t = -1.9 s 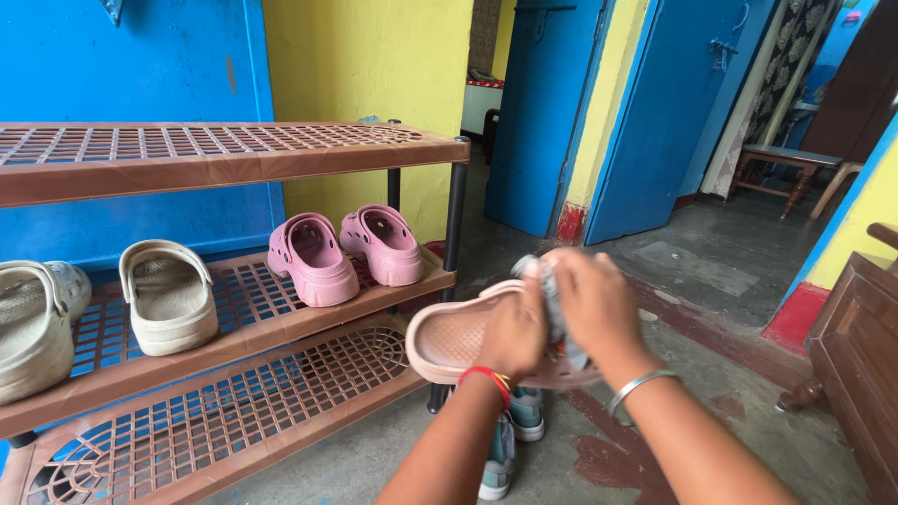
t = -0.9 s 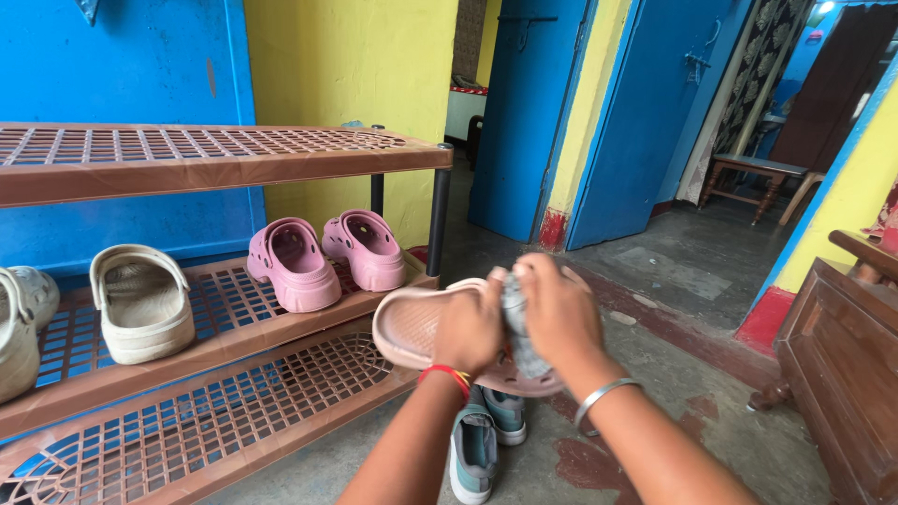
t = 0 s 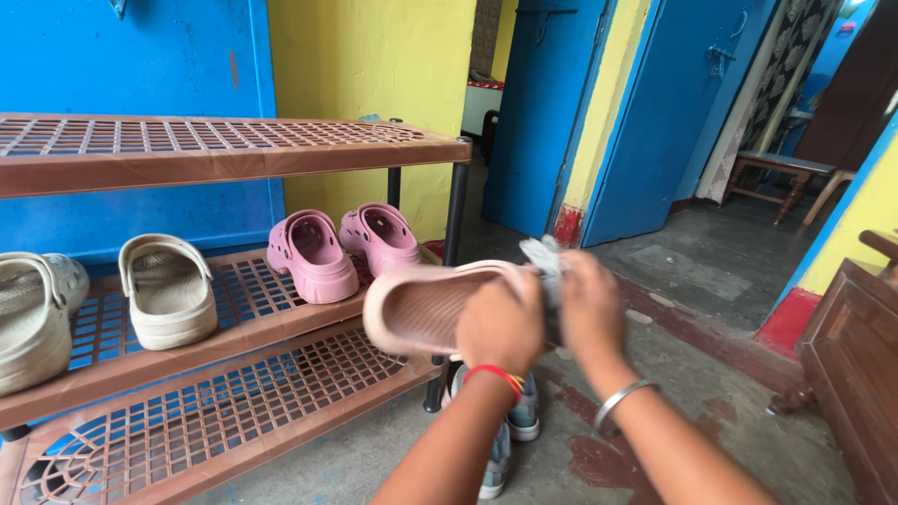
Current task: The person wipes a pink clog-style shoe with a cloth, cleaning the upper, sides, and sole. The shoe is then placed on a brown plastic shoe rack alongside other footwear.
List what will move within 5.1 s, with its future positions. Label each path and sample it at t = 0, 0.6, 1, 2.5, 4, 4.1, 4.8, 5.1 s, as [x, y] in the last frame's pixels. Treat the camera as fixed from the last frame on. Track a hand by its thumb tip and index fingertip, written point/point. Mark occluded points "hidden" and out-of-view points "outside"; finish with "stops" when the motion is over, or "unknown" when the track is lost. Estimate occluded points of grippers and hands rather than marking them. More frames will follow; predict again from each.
pale pink clog with yellow flower: [463, 309] [485, 296] [456, 300] [444, 330] [464, 285] [465, 290] [464, 329] [481, 308]
grey cloth: [547, 278] [584, 298] [534, 263] [508, 266] [545, 274] [549, 277] [545, 278] [568, 281]
left hand: [531, 267]/[515, 300] [564, 297]/[539, 324] [462, 247]/[479, 284] [472, 269]/[487, 303] [521, 266]/[521, 297] [521, 267]/[522, 298] [477, 264]/[490, 304] [550, 326]/[542, 309]
right hand: [567, 268]/[565, 257] [592, 272]/[583, 272] [553, 274]/[548, 248] [511, 294]/[501, 277] [560, 261]/[552, 252] [570, 259]/[564, 249] [561, 252]/[564, 235] [578, 257]/[572, 259]

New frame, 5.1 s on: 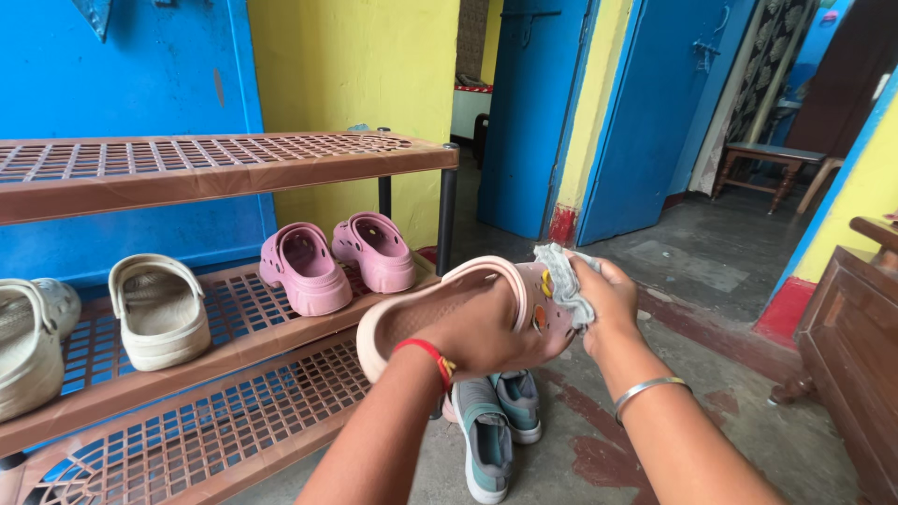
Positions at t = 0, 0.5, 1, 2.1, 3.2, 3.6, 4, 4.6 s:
pale pink clog with yellow flower: [477, 311] [423, 310] [505, 331] [459, 339] [422, 330] [492, 348] [466, 338] [513, 354]
grey cloth: [564, 281] [462, 269] [576, 275] [470, 269] [442, 289] [528, 279] [503, 278] [576, 284]
left hand: [546, 326]/[539, 310] [426, 258]/[440, 262] [551, 273]/[533, 275] [423, 268]/[464, 265] [399, 268]/[436, 265] [503, 295]/[510, 298] [448, 268]/[480, 284] [549, 294]/[553, 321]
right hand: [572, 256]/[567, 259] [479, 297]/[470, 271] [584, 254]/[588, 240] [484, 297]/[464, 270] [470, 329]/[440, 289] [555, 285]/[530, 250] [522, 292]/[504, 261] [591, 277]/[574, 253]

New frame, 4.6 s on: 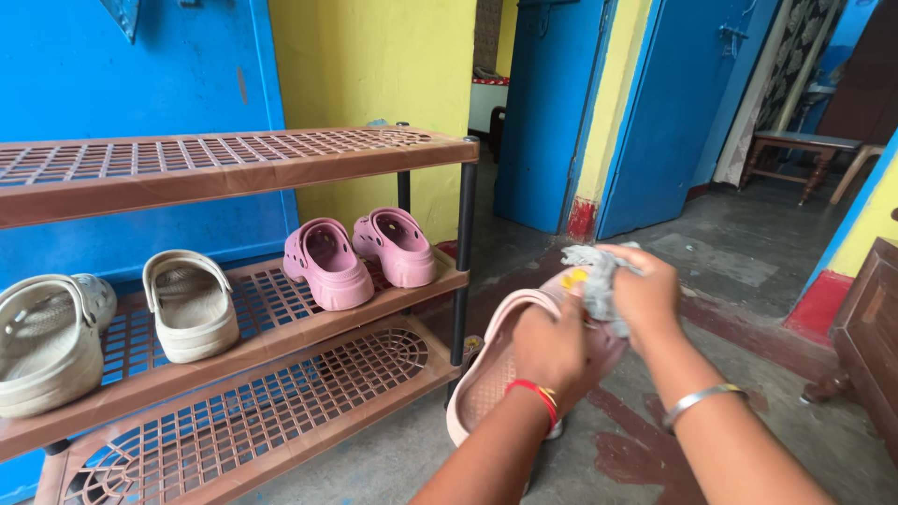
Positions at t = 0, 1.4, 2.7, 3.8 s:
pale pink clog with yellow flower: [533, 351] [465, 312] [508, 310] [539, 288]
grey cloth: [598, 281] [496, 271] [617, 288] [662, 267]
left hand: [571, 291]/[574, 318] [443, 270]/[461, 271] [588, 287]/[561, 324] [605, 278]/[580, 308]
right hand: [613, 274]/[596, 249] [500, 307]/[492, 269] [629, 257]/[615, 248] [667, 254]/[667, 241]

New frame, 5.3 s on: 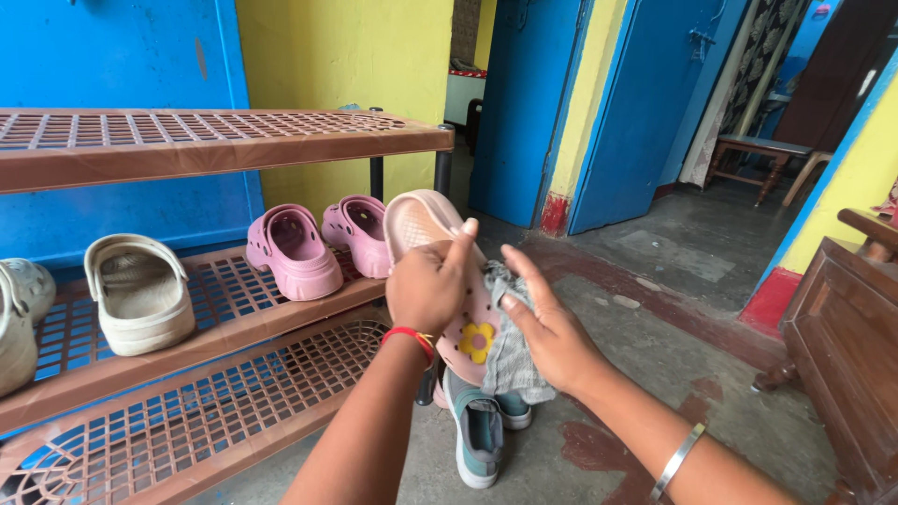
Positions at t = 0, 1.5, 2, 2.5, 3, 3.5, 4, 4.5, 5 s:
pale pink clog with yellow flower: [452, 288] [501, 317] [517, 342] [529, 330] [487, 353] [458, 339] [480, 317] [511, 288] [523, 306]
grey cloth: [511, 344] [484, 354] [552, 289] [582, 317] [499, 312] [501, 283] [529, 268] [486, 262] [590, 296]
left hand: [475, 230]/[470, 266] [457, 268]/[451, 308] [549, 278]/[536, 320] [568, 299]/[548, 322] [441, 297]/[468, 319] [480, 254]/[514, 284] [527, 271]/[520, 301] [433, 279]/[461, 288] [552, 272]/[525, 302]
right hand: [506, 299]/[506, 250] [496, 345]/[488, 320] [566, 294]/[561, 274] [571, 296]/[562, 290] [505, 342]/[497, 311] [513, 311]/[500, 286] [538, 274]/[529, 259] [495, 311]/[474, 279] [592, 282]/[577, 264]

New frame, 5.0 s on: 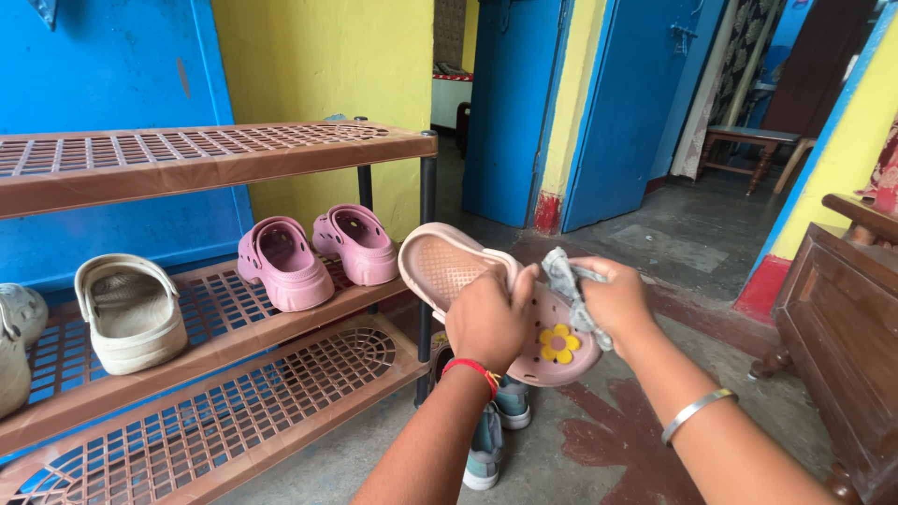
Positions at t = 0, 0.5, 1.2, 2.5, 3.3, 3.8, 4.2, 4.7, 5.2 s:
pale pink clog with yellow flower: [505, 306] [496, 323] [472, 373] [462, 360] [498, 384] [511, 364] [507, 370] [502, 351] [497, 337]
grey cloth: [572, 292] [541, 316] [506, 336] [485, 297] [539, 291] [574, 293] [582, 289] [585, 302] [588, 291]
left hand: [531, 271]/[508, 301] [509, 277]/[494, 303] [480, 270]/[473, 298] [451, 258]/[445, 272] [529, 279]/[519, 307] [555, 308]/[537, 321] [553, 298]/[533, 325] [573, 356]/[528, 317] [581, 358]/[552, 300]
right hand: [573, 278]/[558, 261] [542, 293]/[526, 283] [509, 323]/[517, 296] [488, 322]/[489, 304] [549, 299]/[545, 277] [585, 291]/[578, 277] [596, 280]/[593, 269] [567, 287]/[574, 281] [590, 252]/[579, 258]

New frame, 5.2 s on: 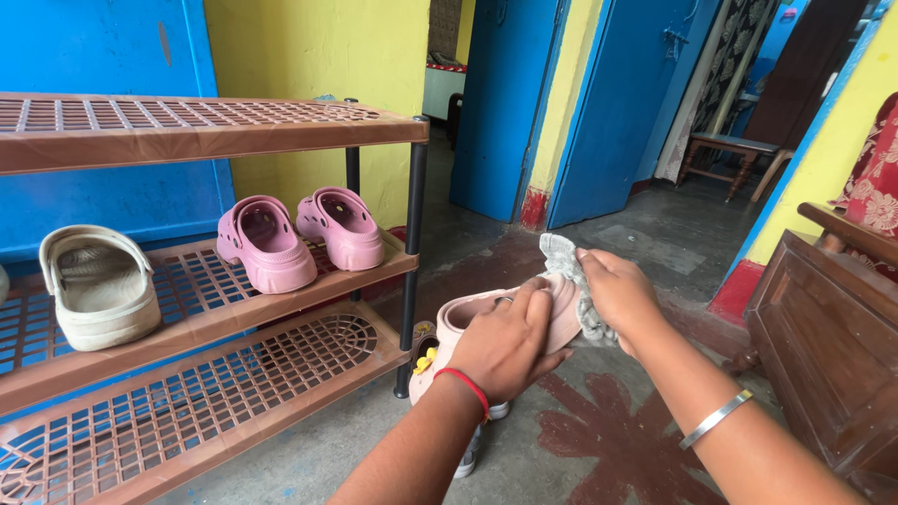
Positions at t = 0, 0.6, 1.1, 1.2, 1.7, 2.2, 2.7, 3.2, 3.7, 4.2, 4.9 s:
pale pink clog with yellow flower: [484, 330] [477, 329] [445, 358] [457, 348] [439, 345] [498, 309] [489, 311] [507, 312] [497, 318] [510, 305] [518, 268]
grey cloth: [575, 288] [586, 307] [534, 323] [567, 338] [536, 318] [604, 344] [546, 354] [575, 295] [514, 304] [491, 283] [478, 291]
left hand: [567, 353]/[540, 295] [552, 346]/[545, 309] [524, 352]/[521, 306] [536, 377]/[544, 322] [523, 352]/[526, 304] [534, 365]/[565, 315] [538, 312]/[520, 306] [492, 298]/[498, 309] [471, 260]/[469, 291] [461, 255]/[467, 281] [440, 231]/[444, 268]
right hand: [580, 248]/[568, 254] [576, 272]/[559, 275] [543, 308]/[542, 307] [567, 295]/[555, 312] [550, 292]/[550, 292] [576, 281]/[559, 295] [547, 304]/[543, 311] [619, 248]/[594, 253] [524, 299]/[524, 286] [489, 295]/[491, 287] [497, 288]/[499, 274]

